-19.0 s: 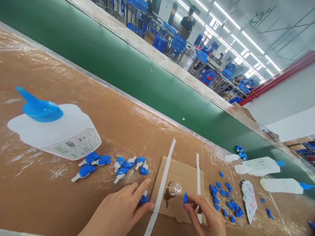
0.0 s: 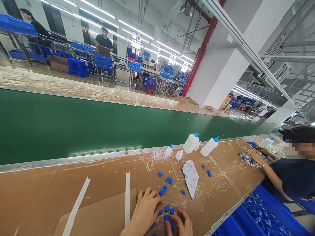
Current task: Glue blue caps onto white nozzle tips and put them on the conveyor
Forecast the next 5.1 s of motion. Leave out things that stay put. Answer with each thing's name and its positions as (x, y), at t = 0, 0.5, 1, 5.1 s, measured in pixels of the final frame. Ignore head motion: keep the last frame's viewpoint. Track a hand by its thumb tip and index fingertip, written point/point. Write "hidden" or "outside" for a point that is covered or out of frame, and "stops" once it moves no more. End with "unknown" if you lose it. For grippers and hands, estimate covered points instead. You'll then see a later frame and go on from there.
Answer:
pile of small blue caps: (166, 210) (161, 210) (150, 209) (150, 209)
left hand: (158, 202)/(162, 205) (167, 191)/(165, 187) (163, 189)/(163, 190) outside

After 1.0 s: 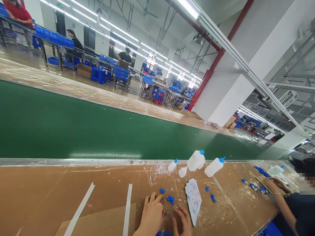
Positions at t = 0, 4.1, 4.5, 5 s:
left hand: (163, 211)/(163, 212) outside outside (139, 232)/(147, 226)
right hand: (175, 213)/(173, 209) outside unknown

